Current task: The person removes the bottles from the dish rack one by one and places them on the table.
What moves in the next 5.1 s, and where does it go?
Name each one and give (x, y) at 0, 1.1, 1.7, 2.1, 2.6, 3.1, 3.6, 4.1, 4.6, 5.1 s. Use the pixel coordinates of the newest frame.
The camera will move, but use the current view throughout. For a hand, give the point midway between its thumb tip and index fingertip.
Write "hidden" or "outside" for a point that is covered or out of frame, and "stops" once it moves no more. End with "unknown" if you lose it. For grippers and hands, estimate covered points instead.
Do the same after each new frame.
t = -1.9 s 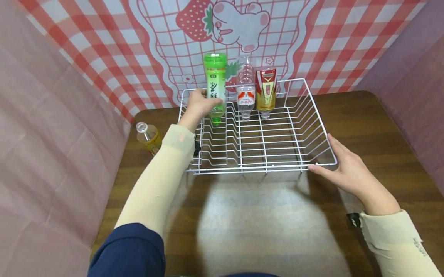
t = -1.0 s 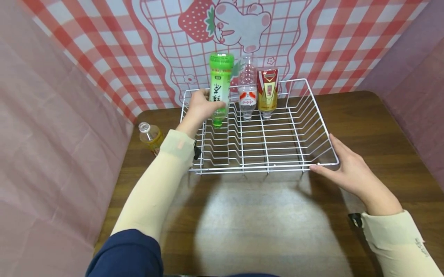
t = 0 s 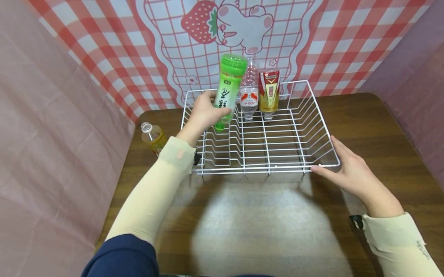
green tea bottle: (228, 91) (233, 94) (238, 96) (241, 98) (243, 101) (247, 103) (251, 108) (254, 113) (256, 119) (258, 122)
left hand: (229, 104) (232, 108) (235, 111) (237, 113) (239, 115) (242, 116) (245, 120) (245, 123) (247, 128) (249, 132)
right hand: (324, 151) (324, 150) (324, 151) (326, 151) (326, 149) (327, 145) (325, 142) (325, 139) (321, 136) (320, 132)

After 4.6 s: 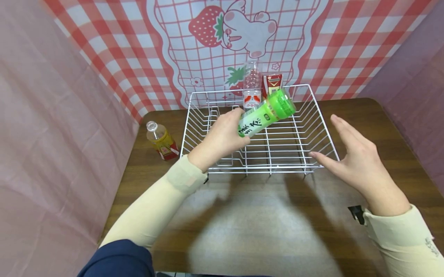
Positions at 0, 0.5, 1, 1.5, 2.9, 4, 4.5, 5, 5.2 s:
green tea bottle: (259, 119) (262, 123) (263, 125) (264, 127) (266, 133) (272, 140) (274, 140) stops
left hand: (251, 128) (253, 132) (254, 133) (255, 137) (259, 133) (268, 137) stops
right hand: (322, 136) (321, 132) (316, 132) (310, 133) (292, 138) (286, 141) (287, 141) stops

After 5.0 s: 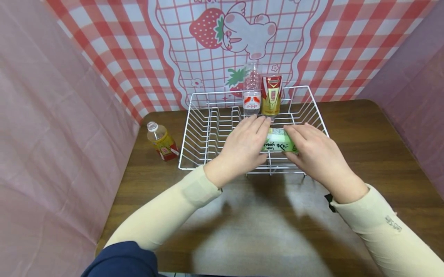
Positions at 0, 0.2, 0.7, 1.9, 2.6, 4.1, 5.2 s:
green tea bottle: (275, 140) (276, 140) (279, 140) (287, 134) (295, 129) (313, 116) (326, 111)
left hand: (271, 137) (271, 136) (268, 134) (262, 132) (257, 133) (240, 133) (226, 133)
right hand: (289, 141) (289, 141) (292, 140) (302, 138) (311, 132) (328, 124) (337, 118)

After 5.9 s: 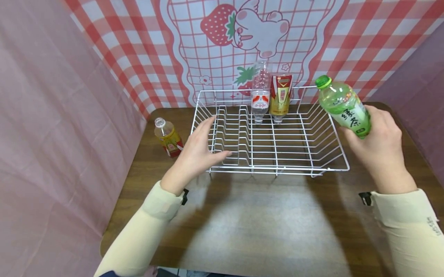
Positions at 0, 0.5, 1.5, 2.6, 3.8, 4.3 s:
green tea bottle: (346, 109) (352, 108) (358, 108) (361, 107) (360, 109) (361, 111)
left hand: (227, 134) (223, 135) (215, 140) (207, 144) (206, 148) (206, 150)
right hand: (356, 119) (359, 119) (365, 119) (367, 118) (365, 121) (365, 122)

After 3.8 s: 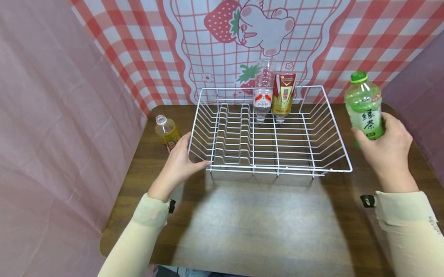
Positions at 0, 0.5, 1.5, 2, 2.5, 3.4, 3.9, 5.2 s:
green tea bottle: (365, 110) (365, 112) (365, 114) (364, 116) (362, 119) (360, 124) (360, 127) (361, 131)
right hand: (369, 122) (369, 123) (367, 126) (367, 127) (363, 129) (360, 134) (358, 135) (356, 137)

